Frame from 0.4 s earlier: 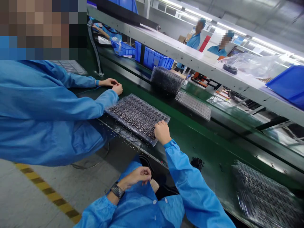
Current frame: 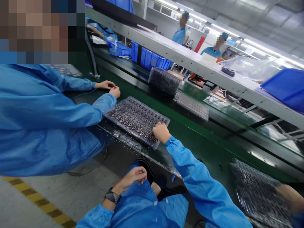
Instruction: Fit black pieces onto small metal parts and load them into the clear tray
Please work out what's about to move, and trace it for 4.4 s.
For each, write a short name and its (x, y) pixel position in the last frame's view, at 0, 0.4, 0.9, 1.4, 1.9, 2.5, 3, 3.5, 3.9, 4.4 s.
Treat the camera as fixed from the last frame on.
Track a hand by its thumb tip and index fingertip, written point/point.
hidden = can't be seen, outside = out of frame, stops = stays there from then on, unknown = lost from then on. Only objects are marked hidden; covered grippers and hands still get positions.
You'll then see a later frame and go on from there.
small metal part: hidden hidden (180, 148) (182, 152) (182, 155) (185, 157) (186, 158) (185, 160) (185, 162) (183, 164)
left hand: (147, 174)/(145, 176) (154, 175)/(151, 177) (177, 148)/(177, 142) (179, 154)/(180, 149) (181, 159)/(181, 153) (183, 165)/(182, 157) (184, 167)/(183, 156) (183, 171)/(183, 160) (184, 172)/(185, 162) (181, 159)/(184, 163)
right hand: (156, 131)/(155, 133) (161, 128)/(159, 130) (183, 148)/(180, 150) (185, 153)/(183, 156) (187, 155)/(183, 160) (186, 171)/(188, 166) (185, 169)/(185, 165) (183, 171)/(182, 166) (184, 171)/(182, 167) (195, 176)/(191, 171)

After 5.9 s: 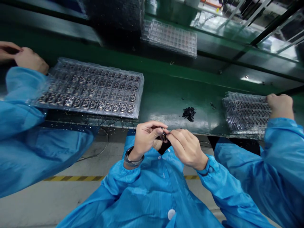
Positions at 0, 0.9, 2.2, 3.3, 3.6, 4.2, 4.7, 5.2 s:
right hand: (171, 142)/(164, 138) (170, 143)/(162, 138) (169, 131)/(167, 141) (167, 134)/(165, 140) stops

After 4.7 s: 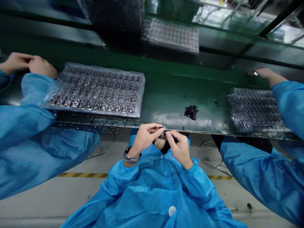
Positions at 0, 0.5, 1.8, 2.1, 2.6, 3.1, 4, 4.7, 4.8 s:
small metal part: (162, 135) (164, 136) (118, 96) (120, 93) (120, 94) (126, 98) (129, 98) stops
left hand: (166, 129)/(165, 130) (167, 131)/(166, 131) (117, 93)/(115, 94) (120, 94)/(120, 92) (122, 94)/(120, 91) (131, 97)/(127, 94) (128, 99)/(126, 94) (127, 104)/(127, 96) (128, 103)/(127, 96)
right hand: (167, 133)/(163, 139) (167, 134)/(164, 138) (184, 144)/(181, 146) (182, 145)/(179, 146) (179, 144)/(177, 145) (179, 145)/(177, 145) (179, 143)/(177, 144) stops

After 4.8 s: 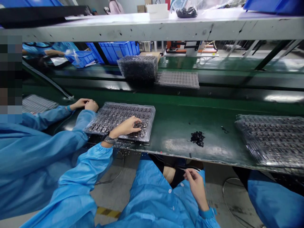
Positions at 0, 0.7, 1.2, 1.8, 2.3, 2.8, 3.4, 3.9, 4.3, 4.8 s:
small metal part: hidden hidden hidden hidden (183, 111) (188, 115) (189, 116) stops
left hand: (141, 129)/(142, 123) (147, 114)/(146, 112) (170, 96)/(167, 95) (176, 83)/(175, 84) (184, 113)/(182, 112) (188, 115)/(187, 115) (191, 116)/(188, 117) (190, 117)/(189, 118) stops
right hand: (186, 170)/(185, 173) (196, 138)/(195, 140) (190, 125)/(190, 124) (192, 118)/(190, 118) (191, 118)/(192, 119) (193, 115)/(193, 117) (192, 117)/(191, 116) (191, 118)/(191, 117) (191, 117)/(191, 117) (191, 116)/(190, 116)

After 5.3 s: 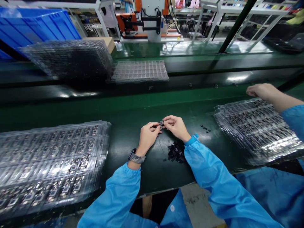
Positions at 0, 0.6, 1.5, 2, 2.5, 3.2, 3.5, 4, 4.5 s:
small metal part: (161, 125) (161, 124) (161, 124) (161, 124) (155, 127) (163, 125) stops
left hand: (161, 126)/(161, 125) (162, 126)/(160, 125) (161, 126)/(160, 124) (160, 126)/(160, 124) (155, 130)/(156, 128) (163, 127)/(162, 126) stops

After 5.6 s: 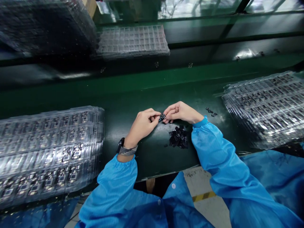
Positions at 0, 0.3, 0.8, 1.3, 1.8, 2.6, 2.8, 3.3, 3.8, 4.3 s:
small metal part: (161, 118) (162, 117) (160, 114) (156, 113) (159, 114) hidden hidden hidden hidden hidden
left hand: (159, 117)/(163, 116) (160, 117)/(163, 117) (160, 112)/(161, 112) (159, 113)/(160, 110) (160, 119)/(160, 115) (59, 160)/(55, 157) (52, 161)/(57, 157) (68, 125)/(72, 122) unknown
right hand: (165, 119)/(163, 116) (165, 118)/(163, 116) (160, 111)/(163, 115) (160, 106)/(164, 113) (165, 104)/(165, 110) (164, 110)/(165, 112) (164, 110)/(164, 112) (162, 120)/(164, 120) (175, 130)/(174, 132) (170, 110)/(172, 112)

